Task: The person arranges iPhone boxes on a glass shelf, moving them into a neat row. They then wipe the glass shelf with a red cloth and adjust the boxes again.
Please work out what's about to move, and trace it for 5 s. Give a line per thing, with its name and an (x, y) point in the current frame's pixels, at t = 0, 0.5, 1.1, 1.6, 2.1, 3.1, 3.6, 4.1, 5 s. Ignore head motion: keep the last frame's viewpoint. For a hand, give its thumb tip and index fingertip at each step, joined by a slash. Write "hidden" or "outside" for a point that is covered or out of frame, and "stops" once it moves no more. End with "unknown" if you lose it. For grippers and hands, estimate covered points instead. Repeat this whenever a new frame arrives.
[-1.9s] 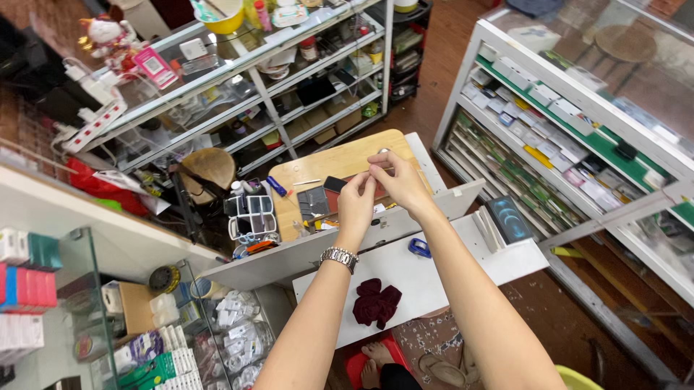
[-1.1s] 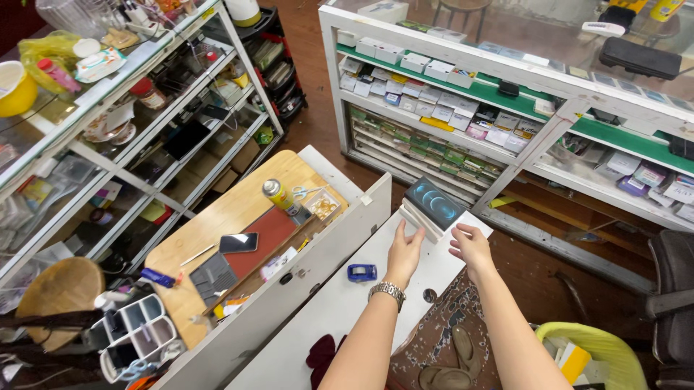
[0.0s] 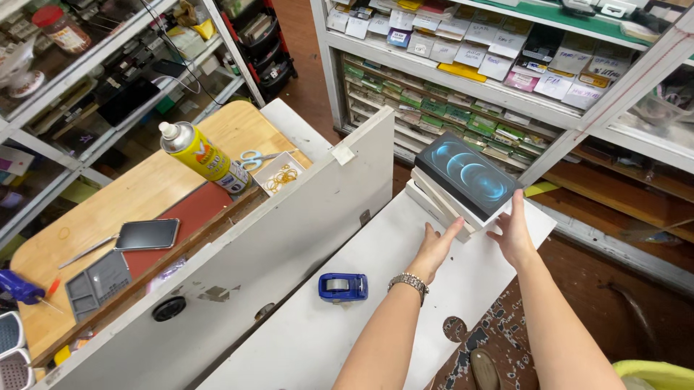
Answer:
black iPhone box with teal phone picture: (466, 178) (465, 187) (445, 223) (366, 199) outside hidden hidden hidden hidden
left hand: (462, 223)/(425, 225) (450, 217)/(424, 220) (430, 236)/(414, 242) (351, 213)/(372, 215) (132, 276)/(228, 252) unknown
right hand: (522, 191)/(511, 198) (505, 222)/(483, 222) (473, 231)/(456, 236) (432, 206)/(426, 214) (282, 246)/(318, 237) unknown

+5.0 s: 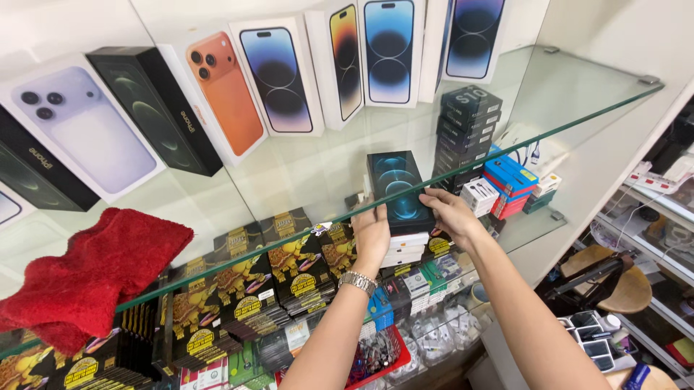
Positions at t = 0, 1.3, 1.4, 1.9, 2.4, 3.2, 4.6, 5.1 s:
black iPhone box with teal phone picture: (398, 192) (658, 57) (650, 48) (632, 19) (638, 3) outside stops
white iPhone box with orange phone picture: hidden (396, 193) (396, 193) (396, 193) (396, 193) (396, 193) (691, 82) (527, 71)
left hand: (382, 202)/(375, 195) (532, 126)/(530, 94) (522, 129)/(523, 96) (545, 169)/(536, 124) (534, 169)/(537, 129) (532, 218)/(530, 212) (589, 116)/(570, 73) (478, 91)/(472, 84)
right hand: (422, 198)/(420, 192) (611, 100)/(631, 67) (603, 93)/(621, 62) (599, 86)/(626, 64) (607, 72)/(644, 59) (556, 148)/(542, 161) (674, 129)/(672, 96) (545, 99)/(538, 83)

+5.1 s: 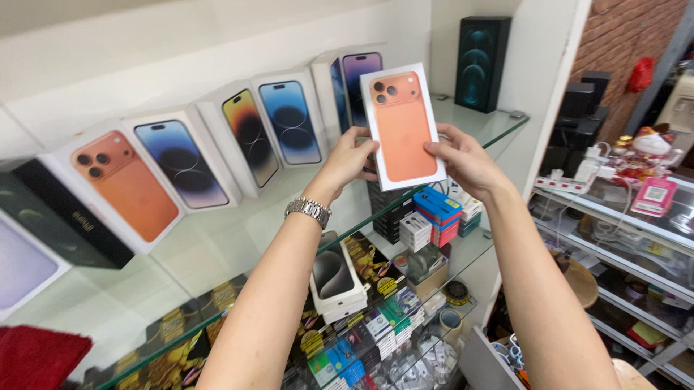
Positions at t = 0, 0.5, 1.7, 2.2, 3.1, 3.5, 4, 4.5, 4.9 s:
white iPhone box with orange phone picture: (402, 127) (375, 176) (375, 176) (375, 176) (375, 176) (375, 176) (376, 172) (389, 158) (450, 90)
white iPhone box with gray phone picture: (336, 280) (336, 280) (450, 266) (506, 127) (412, 82) (407, 85) (407, 76) stops
left hand: (375, 143)/(372, 135) (392, 238)/(380, 243) (455, 262)/(437, 250) (494, 163)/(465, 126) (402, 153)/(397, 141) (402, 152)/(398, 141) (382, 130)/(376, 125) (370, 163)/(352, 148) (419, 150)/(403, 124)
right hand: (428, 144)/(424, 129) (427, 148)/(432, 148) (462, 301)/(478, 255) (474, 178)/(501, 153) (406, 137)/(418, 108) (404, 135)/(416, 109) (400, 146)/(415, 157) (402, 154)/(403, 155) (478, 125)/(482, 105)

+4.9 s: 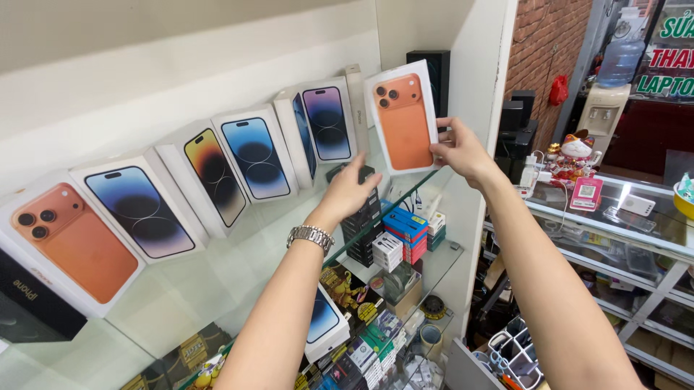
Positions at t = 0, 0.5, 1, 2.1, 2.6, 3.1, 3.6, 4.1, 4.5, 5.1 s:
white iPhone box with orange phone picture: (403, 119) (397, 100) (389, 98) stops
white iPhone box with light blue screen picture: (324, 321) (324, 321) (324, 321) (324, 321) (324, 321) (324, 321) (324, 321) (324, 321) (324, 321) (307, 312)
left hand: (380, 176)/(362, 151) (399, 214)/(372, 184) (400, 217)/(373, 183) (399, 216)/(375, 186) (398, 215)/(373, 184) (387, 195)/(369, 177) (383, 233)/(363, 201) (377, 228)/(364, 206) (380, 220)/(363, 196) (298, 308)/(293, 312)
right hand: (432, 147)/(433, 127) (414, 127)/(420, 112) (406, 131)/(415, 125) (399, 136)/(410, 133) (391, 150)/(400, 147) (393, 166)/(396, 157) (436, 153)/(442, 141) (438, 141)/(447, 135) (449, 130)/(462, 125) (344, 282)/(339, 285)

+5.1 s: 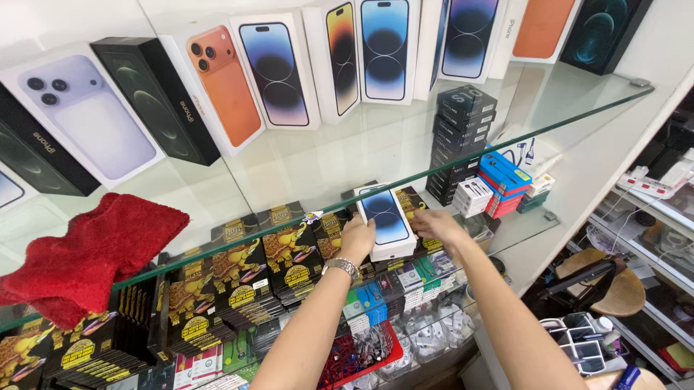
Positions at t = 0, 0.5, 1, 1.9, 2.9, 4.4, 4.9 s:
white iPhone box with light blue screen picture: (386, 222) (408, 205) (571, 232) (150, 131) outside outside outside
left hand: (373, 219)/(366, 221) (389, 208)/(381, 201) (542, 235)/(536, 209) (129, 134)/(153, 121) outside outside outside
right hand: (420, 212)/(412, 215) (423, 216)/(417, 214) (598, 230)/(574, 215) (207, 102)/(202, 105) outside outside outside

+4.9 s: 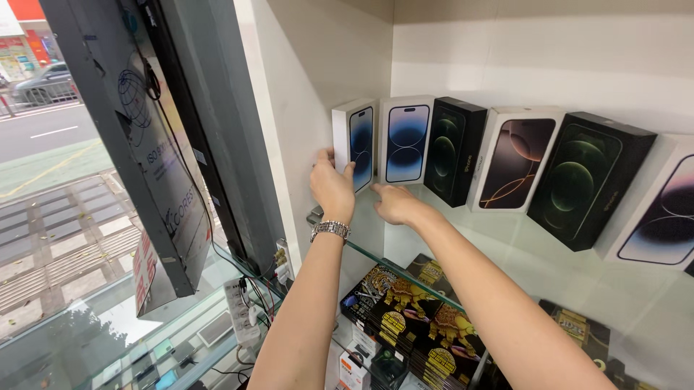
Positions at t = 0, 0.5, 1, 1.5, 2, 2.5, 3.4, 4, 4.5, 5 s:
left hand: (351, 165)/(331, 152) (353, 166)/(334, 158) (355, 177)/(340, 177) (357, 183)/(341, 183) (396, 177)/(385, 183) outside unknown
right hand: (376, 204)/(374, 183) (359, 198)/(365, 182) (358, 201)/(365, 183) (358, 204)/(367, 188) (404, 192)/(402, 183) outside unknown

